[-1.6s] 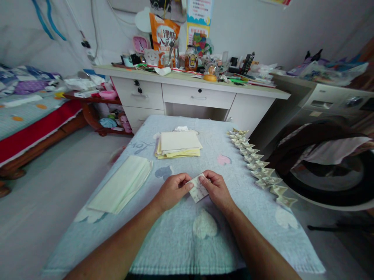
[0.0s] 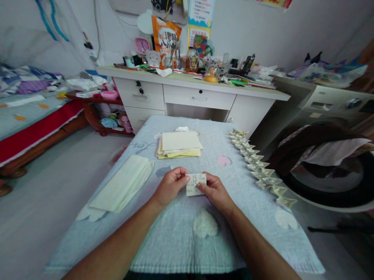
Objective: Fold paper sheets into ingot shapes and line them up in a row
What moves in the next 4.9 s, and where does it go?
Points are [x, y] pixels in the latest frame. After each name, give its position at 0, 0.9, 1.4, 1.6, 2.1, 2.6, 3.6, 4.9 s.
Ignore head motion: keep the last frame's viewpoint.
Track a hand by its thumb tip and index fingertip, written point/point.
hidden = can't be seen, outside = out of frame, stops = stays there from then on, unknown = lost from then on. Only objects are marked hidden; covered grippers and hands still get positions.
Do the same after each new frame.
small folded pale paper: [196, 184] [198, 188] [198, 189] [198, 190] [198, 192] [196, 188] [194, 179] [194, 183]
left hand: [191, 177]/[188, 179] [193, 181]/[190, 184] [197, 186]/[193, 188] [197, 187]/[194, 189] [197, 189]/[195, 191] [194, 182]/[193, 184] [191, 181]/[191, 178] [187, 189]/[188, 191]
right hand: [196, 185]/[197, 186] [199, 182]/[201, 187] [201, 180]/[200, 184] [201, 181]/[202, 185] [201, 180]/[202, 185] [203, 176]/[200, 183] [202, 182]/[198, 181] [203, 189]/[201, 189]

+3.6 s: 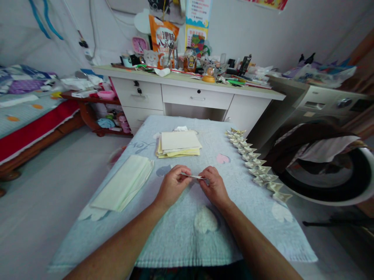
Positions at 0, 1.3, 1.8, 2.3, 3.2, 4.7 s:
left hand: [191, 179]/[191, 176] [187, 187]/[188, 189] [190, 183]/[187, 187] [188, 180]/[184, 185] [187, 180]/[183, 184] [191, 181]/[195, 178]
right hand: [201, 180]/[198, 179] [202, 186]/[200, 187] [201, 182]/[199, 183] [199, 180]/[201, 183] [199, 179]/[201, 182] [204, 179]/[204, 180]

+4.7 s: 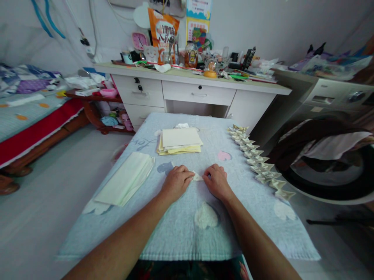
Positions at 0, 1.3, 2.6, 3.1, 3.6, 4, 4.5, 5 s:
small folded pale paper: [195, 177] [192, 178] [192, 177] [191, 177] [190, 177] [195, 177] [194, 178] [193, 168]
left hand: [192, 178]/[195, 175] [187, 178]/[195, 175] [186, 179]/[186, 165] [181, 179]/[187, 169] [191, 182]/[196, 175] [191, 182]/[196, 178] [190, 183]/[195, 175] [194, 174]/[189, 165]
right hand: [205, 175]/[205, 177] [200, 177]/[201, 171] [193, 178]/[199, 158] [195, 178]/[200, 157] [195, 178]/[200, 157] [206, 177]/[209, 157] [198, 182]/[196, 175] [198, 175]/[200, 170]

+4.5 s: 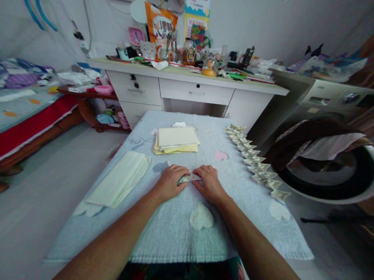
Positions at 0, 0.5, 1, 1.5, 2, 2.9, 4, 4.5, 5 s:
small folded pale paper: [190, 178] [189, 168] [187, 169] [188, 170] [191, 174] [192, 173] [187, 176] stops
left hand: [186, 183]/[192, 175] [190, 175]/[185, 165] [190, 174]/[189, 166] [190, 174]/[192, 164] [189, 176]/[193, 165] [188, 178]/[192, 170] [182, 178]/[187, 172] [188, 181]/[191, 173] [189, 177]/[187, 163]
right hand: [194, 183]/[192, 175] [194, 175]/[197, 170] [190, 178]/[191, 171] [189, 180]/[190, 174] [193, 179]/[192, 174] [196, 179]/[195, 171] [192, 184]/[190, 177] [195, 181]/[193, 177] [194, 176]/[193, 175]

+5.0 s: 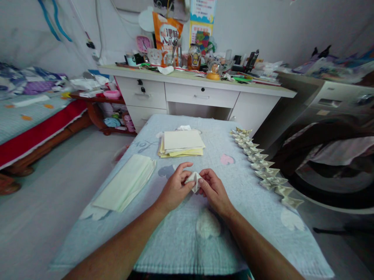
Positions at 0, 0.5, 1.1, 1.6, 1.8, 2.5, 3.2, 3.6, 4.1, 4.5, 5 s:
small folded pale paper: [195, 182] [197, 181] [198, 185] [198, 187] [200, 186] [199, 186] [197, 184] [197, 188] stops
left hand: [195, 182]/[193, 167] [200, 182]/[199, 182] [201, 189]/[196, 194] [202, 192]/[197, 195] [202, 190]/[197, 195] [196, 180]/[195, 186] [194, 181]/[196, 180] [192, 186]/[197, 183] [193, 190]/[197, 188] [195, 190]/[197, 192] [194, 185]/[194, 188]
right hand: [200, 180]/[200, 179] [200, 178]/[201, 182] [200, 179]/[200, 184] [201, 179]/[202, 185] [202, 177]/[203, 184] [200, 181]/[200, 183] [201, 182]/[203, 181] [206, 192]/[201, 186] [203, 190]/[200, 185] [203, 191]/[200, 188] [202, 185]/[202, 187]

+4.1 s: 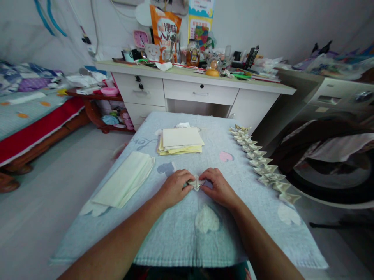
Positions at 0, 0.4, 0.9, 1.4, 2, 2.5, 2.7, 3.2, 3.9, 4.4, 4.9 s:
left hand: [192, 186]/[196, 184] [194, 186]/[196, 188] [193, 182]/[193, 184] [193, 180]/[191, 183] [192, 179]/[190, 183] [192, 180]/[189, 183] [192, 181]/[188, 183] [191, 181]/[189, 183] [192, 177]/[198, 177] [191, 180]/[200, 176] [194, 181]/[199, 177]
right hand: [202, 187]/[199, 182] [202, 187]/[199, 185] [201, 182]/[201, 184] [201, 179]/[203, 183] [201, 178]/[204, 181] [197, 180]/[203, 181] [199, 179]/[203, 181] [198, 179]/[203, 181] [200, 179]/[203, 181] [199, 178]/[203, 181] [199, 179]/[205, 173]

